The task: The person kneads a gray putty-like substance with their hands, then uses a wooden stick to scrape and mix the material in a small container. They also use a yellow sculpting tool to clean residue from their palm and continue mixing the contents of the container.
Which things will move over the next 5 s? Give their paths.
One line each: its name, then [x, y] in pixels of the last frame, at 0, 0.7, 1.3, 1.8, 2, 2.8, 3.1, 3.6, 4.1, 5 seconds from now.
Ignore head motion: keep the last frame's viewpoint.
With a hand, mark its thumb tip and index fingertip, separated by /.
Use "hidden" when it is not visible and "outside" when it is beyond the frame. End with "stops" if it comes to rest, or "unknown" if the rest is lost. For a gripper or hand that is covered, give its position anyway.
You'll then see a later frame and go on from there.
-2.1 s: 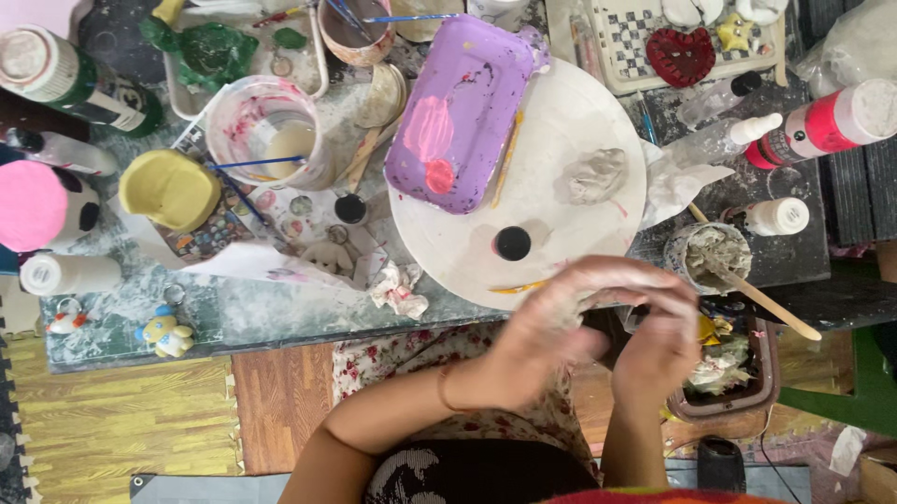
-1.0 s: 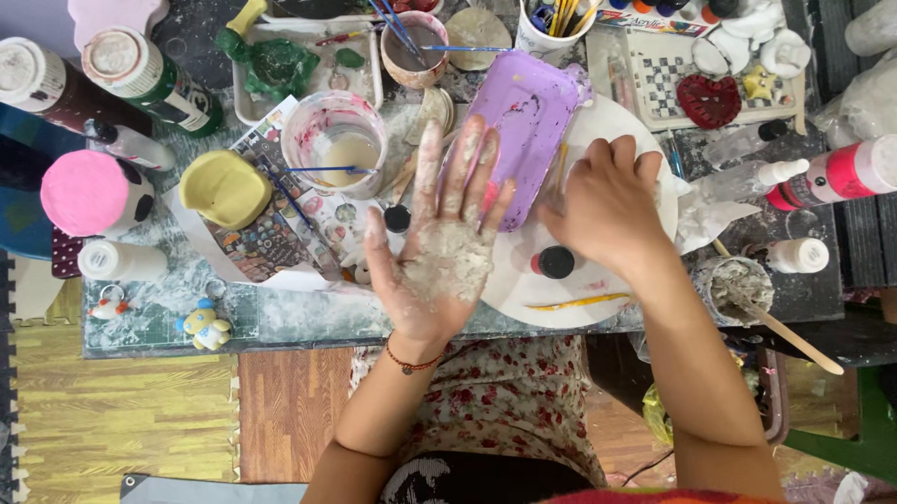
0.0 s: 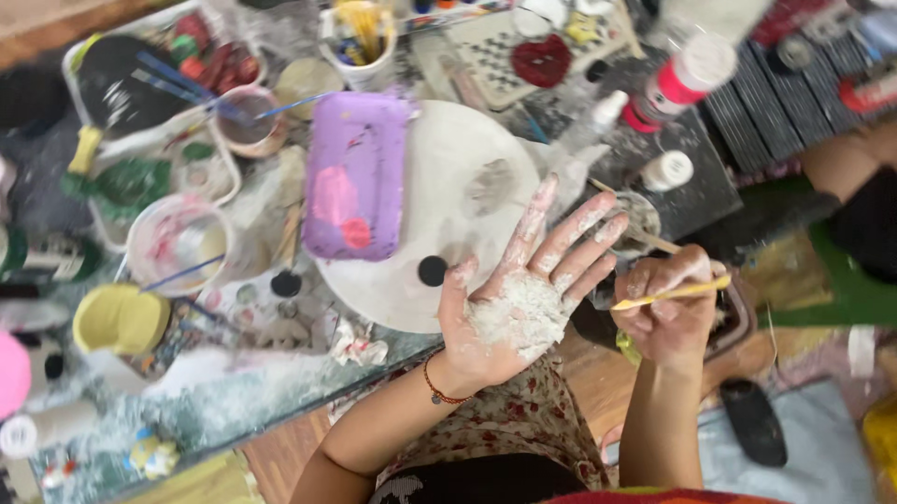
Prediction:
yellow sculpting tool: [673, 293] [688, 361] [604, 336] [611, 318] [613, 314] [611, 309] [614, 306] [617, 303] [619, 303] [629, 320]
left hand: [465, 252]/[553, 179] [525, 206]/[619, 165] [509, 206]/[589, 142] [518, 213]/[601, 150] [508, 204]/[599, 145] [490, 204]/[584, 147] [491, 204]/[585, 149] [490, 214]/[589, 154] [500, 226]/[592, 160] [499, 229]/[585, 163]
right hand: [665, 304]/[661, 289] [684, 358]/[706, 365] [594, 342]/[606, 328] [598, 327]/[619, 326] [600, 318]/[623, 321] [598, 312]/[618, 313] [606, 310]/[622, 311] [607, 309]/[625, 309] [607, 302]/[623, 301] [632, 328]/[648, 329]

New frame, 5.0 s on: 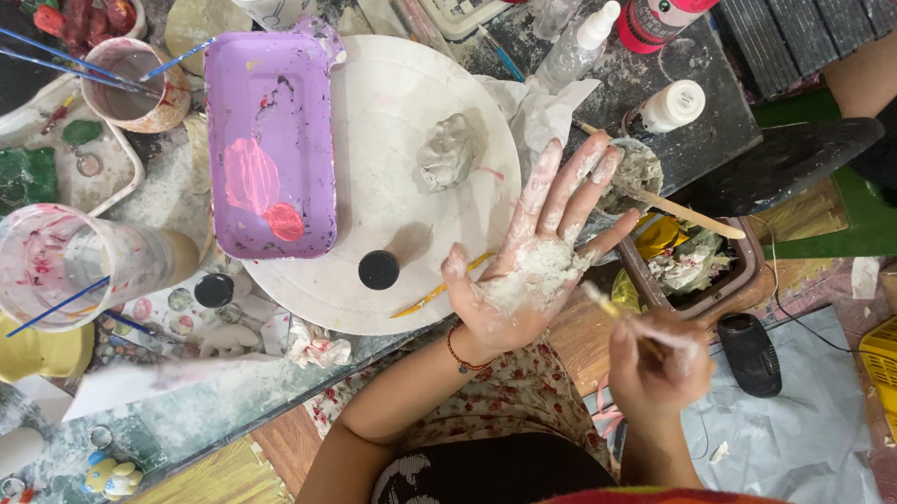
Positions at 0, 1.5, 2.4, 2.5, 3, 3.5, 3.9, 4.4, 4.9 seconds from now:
yellow sculpting tool: [618, 318] [609, 302] [657, 243] [642, 248] [625, 252] [631, 257] [584, 365] [588, 327] [624, 306]
left hand: [444, 250]/[554, 143] [480, 250]/[587, 166] [534, 255]/[594, 173] [536, 255]/[586, 188] [545, 238]/[564, 169] [543, 235]/[561, 165] [489, 227]/[583, 157] [490, 225]/[594, 154] [498, 229]/[606, 174]
right hand: [622, 321]/[641, 323] [603, 304]/[617, 302] [661, 243]/[678, 243] [648, 247]/[663, 246] [626, 252]/[640, 253] [636, 267]/[648, 268] [586, 365]/[595, 365] [583, 331]/[603, 333] [621, 305]/[639, 304]

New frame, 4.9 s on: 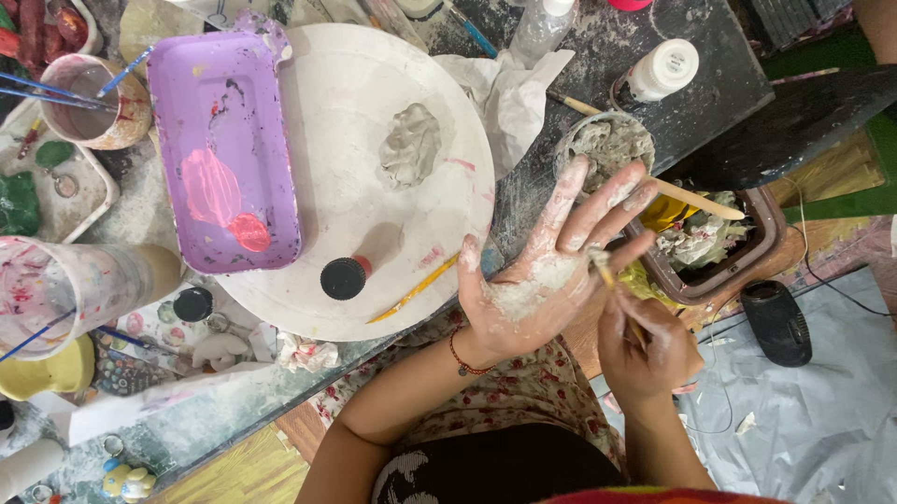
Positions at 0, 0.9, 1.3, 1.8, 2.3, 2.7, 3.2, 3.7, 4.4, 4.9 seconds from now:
yellow sculpting tool: [619, 298] [604, 308] [594, 337] [636, 247] [621, 229] [634, 252] [564, 341] [585, 312] [601, 301] [621, 293]
left hand: [461, 236]/[576, 167] [483, 225]/[601, 179] [475, 226]/[580, 152] [507, 250]/[562, 216] [530, 220]/[585, 211] [537, 222]/[595, 215] [461, 233]/[564, 166] [467, 246]/[576, 182] [501, 324]/[580, 209] [481, 329]/[531, 201]
right hand: [617, 297]/[634, 296] [587, 307]/[610, 303] [589, 328]/[592, 329] [650, 251]/[655, 248] [625, 230]/[632, 230] [643, 259]/[649, 261] [559, 342]/[579, 341] [579, 318]/[602, 316] [593, 309]/[615, 306] [621, 294]/[642, 301]

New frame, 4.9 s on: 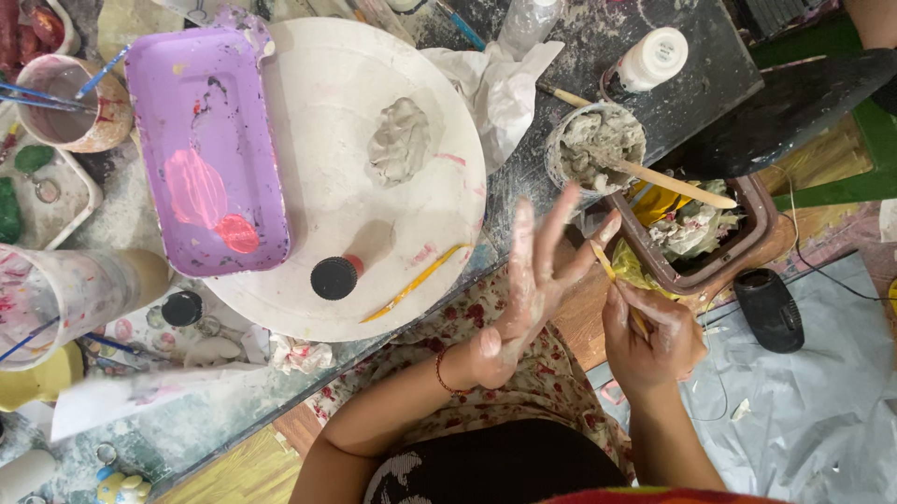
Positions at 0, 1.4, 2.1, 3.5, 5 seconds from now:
yellow sculpting tool: [618, 286] [575, 316] [606, 319] [503, 368] [526, 308]
left hand: [477, 325]/[526, 193] [404, 279]/[472, 175] [413, 243]/[507, 172] [369, 288]/[478, 188] [378, 297]/[469, 212]
right hand: [618, 286]/[639, 293] [577, 323]/[591, 324] [603, 325]/[613, 324] [502, 371]/[505, 364] [519, 311]/[536, 312]

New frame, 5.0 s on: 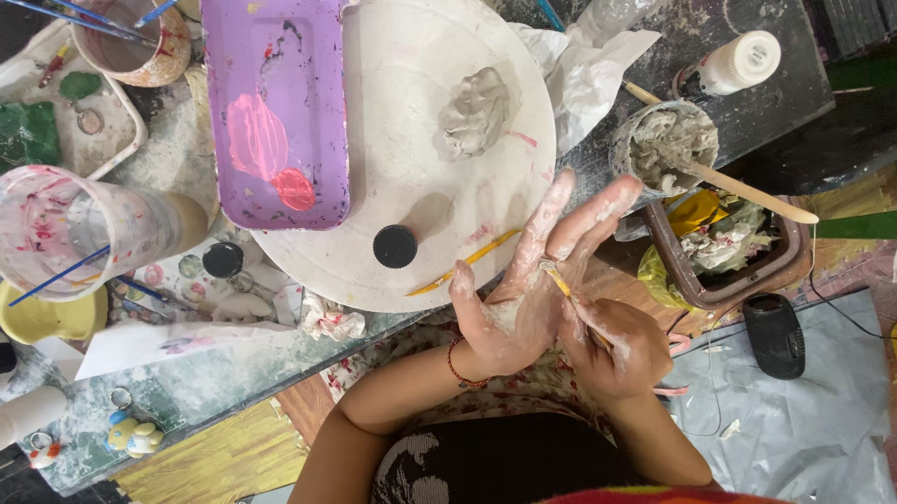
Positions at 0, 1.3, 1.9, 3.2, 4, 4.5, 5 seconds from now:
yellow sculpting tool: [575, 300] [625, 280] [640, 270] [525, 361] [553, 323] [556, 341] [591, 301]
left hand: [453, 266]/[558, 190] [445, 235]/[560, 161] [461, 250]/[572, 177] [412, 264]/[555, 170] [411, 279]/[564, 176] [421, 259]/[579, 181] [431, 272]/[613, 204]
right hand: [565, 302]/[588, 304] [622, 277]/[639, 275] [634, 268]/[667, 279] [521, 362]/[532, 353] [543, 323]/[565, 323] [554, 336]/[569, 334] [579, 304]/[599, 294]

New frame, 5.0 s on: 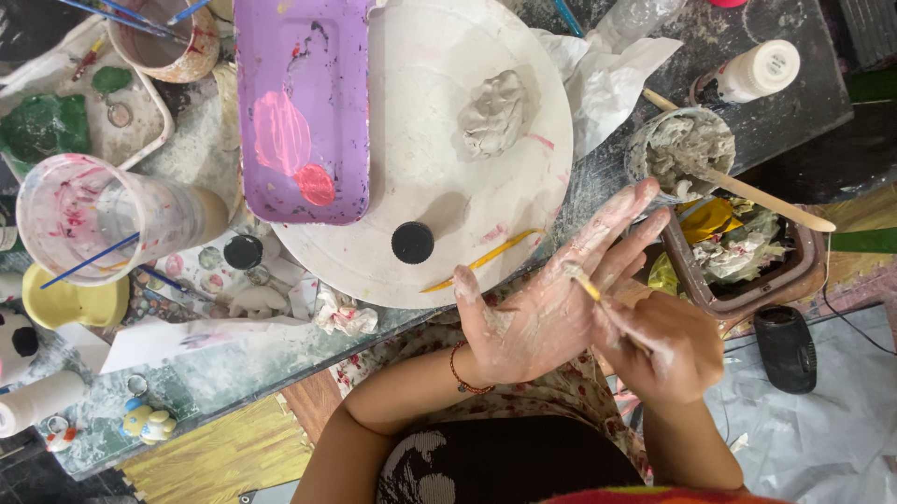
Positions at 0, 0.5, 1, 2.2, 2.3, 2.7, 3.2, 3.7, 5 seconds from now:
yellow sculpting tool: [603, 301] [657, 296] [538, 364] [678, 229] [681, 226] [673, 240] [666, 243] [662, 226] [673, 255]
left hand: [448, 266]/[628, 203] [443, 276]/[625, 203] [461, 305]/[566, 181] [599, 231]/[625, 219] [604, 226]/[633, 210] [602, 216]/[626, 184] [615, 216]/[617, 160] [612, 202]/[618, 148] [601, 219]/[618, 182]
right hand: [590, 304]/[611, 294] [655, 293]/[678, 291] [535, 363]/[543, 354] [704, 237]/[702, 234] [704, 229]/[698, 229] [699, 235]/[680, 235] [671, 249]/[686, 242] [660, 234]/[674, 236] [689, 256]/[682, 258]

